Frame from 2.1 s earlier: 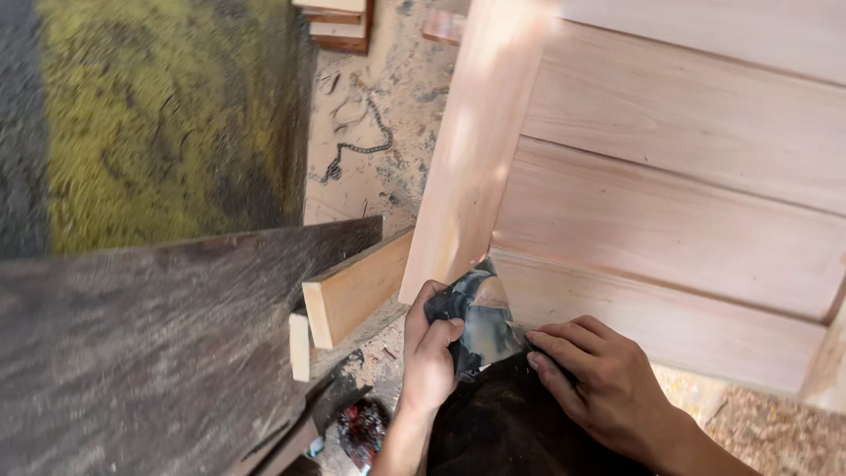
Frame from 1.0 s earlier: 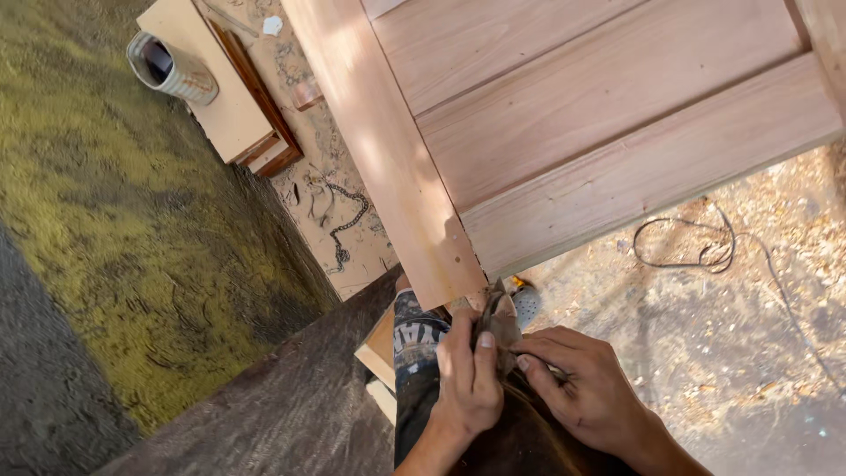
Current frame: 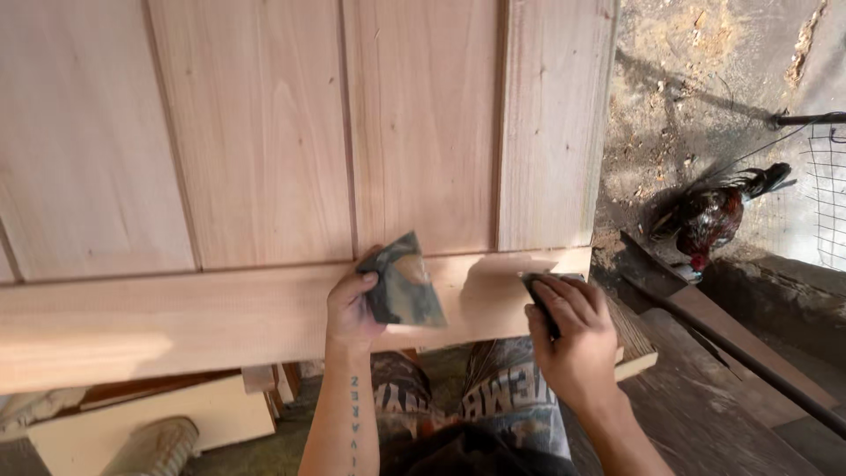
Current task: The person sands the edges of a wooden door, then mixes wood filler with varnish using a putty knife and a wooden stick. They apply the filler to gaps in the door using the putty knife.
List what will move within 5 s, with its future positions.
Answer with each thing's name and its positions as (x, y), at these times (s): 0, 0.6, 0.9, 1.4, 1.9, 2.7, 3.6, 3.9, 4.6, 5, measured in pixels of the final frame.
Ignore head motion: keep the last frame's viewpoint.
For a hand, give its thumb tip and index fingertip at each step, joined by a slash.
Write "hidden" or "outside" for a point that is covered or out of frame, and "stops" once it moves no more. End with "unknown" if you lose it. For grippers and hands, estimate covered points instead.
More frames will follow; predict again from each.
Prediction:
metal putty blade with filler blob: (402, 284) (389, 281) (392, 281) (392, 287) (405, 283) (402, 295) (404, 298) (389, 285) (434, 299) (439, 279)
dark metal putty blade: (546, 299) (548, 257) (555, 256) (597, 252) (614, 275) (503, 274) (566, 257) (481, 279) (490, 305) (564, 297)
left hand: (375, 252)/(397, 217) (366, 242)/(397, 209) (369, 242)/(397, 209) (368, 243)/(396, 211) (378, 239)/(417, 206) (394, 246)/(429, 223) (389, 252)/(422, 224) (368, 254)/(398, 220) (419, 303)/(422, 295) (419, 271)/(422, 250)
right hand: (525, 293)/(530, 267) (508, 264)/(504, 246) (522, 260)/(522, 239) (555, 259)/(555, 238) (578, 262)/(577, 242) (498, 275)/(502, 260) (548, 252)/(555, 239) (475, 287)/(481, 272) (465, 335)/(465, 306) (544, 307)/(545, 283)

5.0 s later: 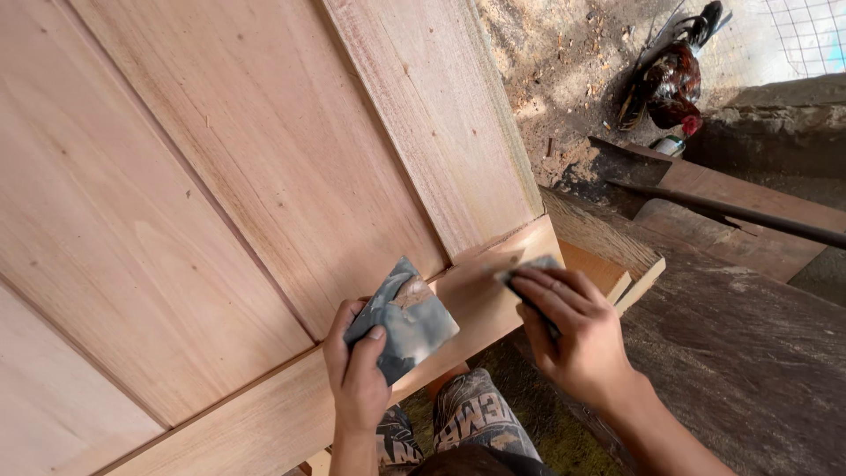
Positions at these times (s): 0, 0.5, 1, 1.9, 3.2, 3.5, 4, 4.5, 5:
metal putty blade with filler blob: (402, 321) (395, 355) (396, 355) (396, 357) (392, 358) (393, 361) (384, 359) (386, 360) (391, 358)
dark metal putty blade: (534, 283) (564, 225) (567, 240) (562, 228) (539, 273) (469, 298) (520, 270) (539, 243) (571, 227)
left hand: (378, 324)/(373, 299) (360, 318)/(383, 270) (366, 309)/(395, 259) (377, 295)/(412, 252) (378, 299)/(412, 251) (375, 299)/(410, 250) (364, 303)/(400, 254) (369, 298)/(408, 251) (371, 297)/(409, 251)
right hand: (519, 300)/(509, 276) (523, 241)/(518, 217) (553, 220)/(551, 201) (531, 217)/(531, 189) (529, 265)/(525, 245) (470, 281)/(470, 261) (508, 260)/(509, 240) (498, 250)/(495, 219) (523, 232)/(514, 200)

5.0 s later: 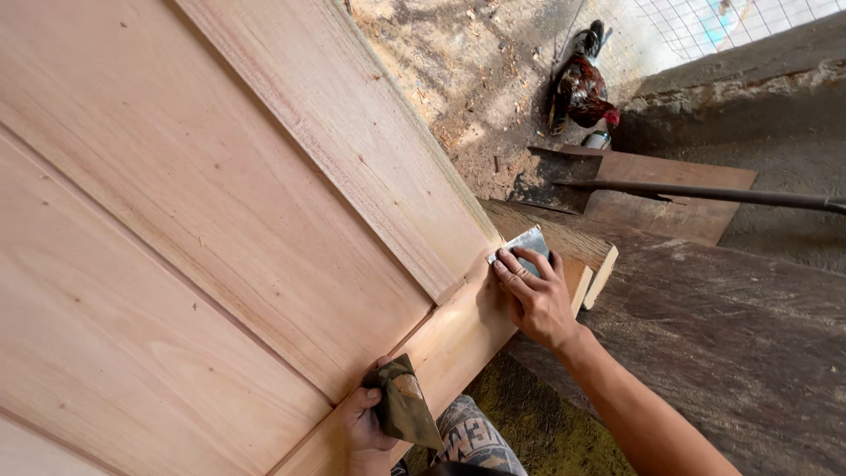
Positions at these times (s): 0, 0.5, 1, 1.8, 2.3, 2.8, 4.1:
metal putty blade with filler blob: (403, 402) (405, 401) (400, 402) (394, 407) (370, 395) (393, 370) outside
dark metal putty blade: (524, 253) (544, 252) (504, 272) (460, 315) (474, 352) (495, 373) outside
left hand: (375, 355)/(397, 306) (377, 358)/(397, 313) (371, 360)/(394, 312) (367, 366)/(387, 319) (343, 379)/(346, 330) (379, 360)/(373, 366) outside
right hand: (487, 264)/(473, 240) (502, 258)/(487, 235) (486, 263)/(489, 248) (446, 316)/(453, 292) (468, 339)/(460, 324) (501, 354)/(489, 358) outside/(623, 458)

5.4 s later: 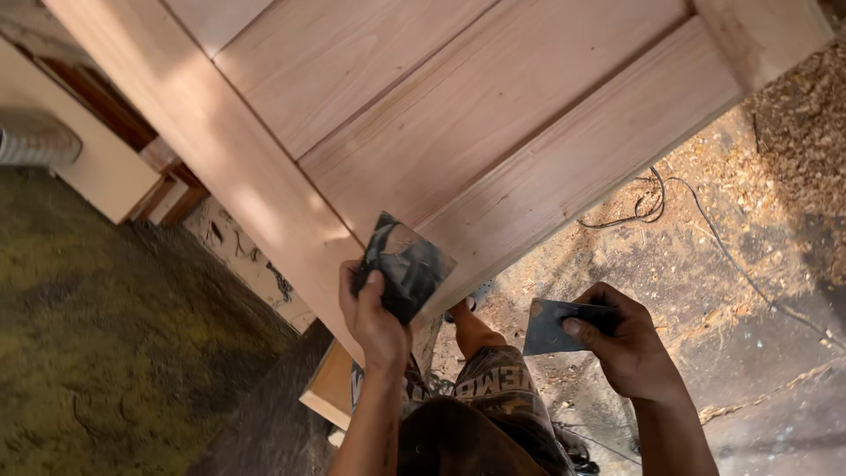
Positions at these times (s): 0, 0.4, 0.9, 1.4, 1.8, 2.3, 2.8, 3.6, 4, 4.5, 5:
metal putty blade with filler blob: (403, 267) (347, 294) (336, 261) (339, 267) (334, 268) (329, 265) (339, 268) (337, 266) (332, 265) (331, 264) (340, 265)
dark metal putty blade: (566, 327) (527, 314) (427, 225) (419, 238) (420, 238) (420, 237) (441, 232) (419, 239) (423, 234) (429, 250) (437, 236)
left hand: (376, 276)/(374, 269) (310, 294)/(313, 262) (306, 249)/(319, 229) (310, 263)/(327, 253) (307, 264)/(325, 260) (304, 262)/(324, 260) (313, 265)/(330, 255) (309, 263)/(328, 253) (306, 264)/(325, 257) (305, 262)/(325, 252) (316, 263)/(332, 250)
right hand: (562, 323)/(569, 317) (533, 304)/(517, 295) (423, 225)/(418, 229) (401, 275)/(399, 259) (413, 260)/(430, 259) (406, 275)/(400, 255) (434, 277)/(427, 257) (407, 264)/(407, 255) (412, 246)/(423, 248) (426, 255)/(436, 257) (428, 258)/(433, 249)

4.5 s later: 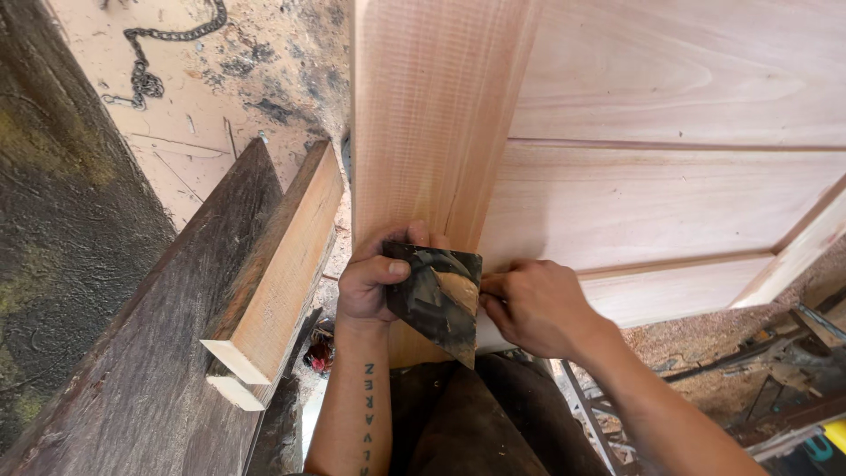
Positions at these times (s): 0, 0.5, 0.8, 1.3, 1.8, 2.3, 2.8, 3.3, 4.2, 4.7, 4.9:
metal putty blade with filler blob: (436, 296) (440, 298) (440, 292) (439, 287) (433, 278) (428, 275) (477, 270) (566, 299) (584, 260) (510, 234) (497, 255)
dark metal putty blade: (492, 291) (518, 292) (512, 286) (498, 291) (556, 283) (559, 301) (575, 292) (600, 271) (589, 305) (555, 288) (553, 293)
left hand: (396, 266)/(417, 257) (401, 268)/(422, 255) (406, 257)/(434, 224) (401, 264)/(428, 246) (388, 276)/(413, 248) (383, 296)/(398, 245) (450, 292)/(467, 239) (538, 323)/(566, 265) (566, 286)/(581, 240) (475, 249)/(502, 209) (455, 245)/(500, 215)
right hand: (493, 301)/(490, 298) (497, 309)/(498, 295) (518, 295)/(544, 310) (489, 300)/(484, 287) (526, 298)/(521, 276) (541, 302)/(536, 289) (553, 292)/(542, 273) (584, 302)/(580, 277) (599, 311)/(588, 288) (549, 301)/(544, 283) (550, 298)/(547, 296)

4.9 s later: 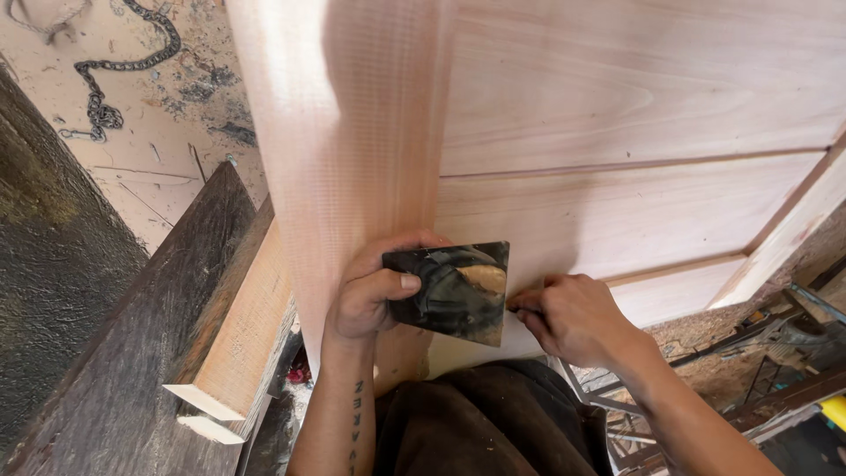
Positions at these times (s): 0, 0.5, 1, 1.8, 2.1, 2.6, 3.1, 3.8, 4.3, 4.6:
metal putty blade with filler blob: (449, 290) (439, 298) (429, 302) (429, 317) (432, 315) (436, 311) (443, 302) (453, 305) (574, 416) (613, 411)
dark metal putty blade: (524, 311) (564, 302) (544, 292) (561, 314) (580, 296) (550, 324) (546, 304) (562, 347) (645, 427) (643, 452)
left hand: (404, 284)/(453, 246) (389, 291)/(437, 256) (376, 291)/(422, 260) (376, 303)/(423, 288) (379, 301)/(427, 286) (384, 296)/(435, 280) (393, 289)/(443, 261) (431, 310)/(465, 243) (559, 423)/(580, 396) (607, 410)/(621, 395)
right hand: (520, 316)/(518, 313) (536, 324)/(530, 306) (539, 304)/(531, 288) (557, 322)/(534, 300) (547, 315)/(544, 299) (548, 330)/(528, 322) (518, 327)/(513, 309) (586, 324)/(552, 304) (710, 431)/(661, 390) (686, 447)/(653, 420)

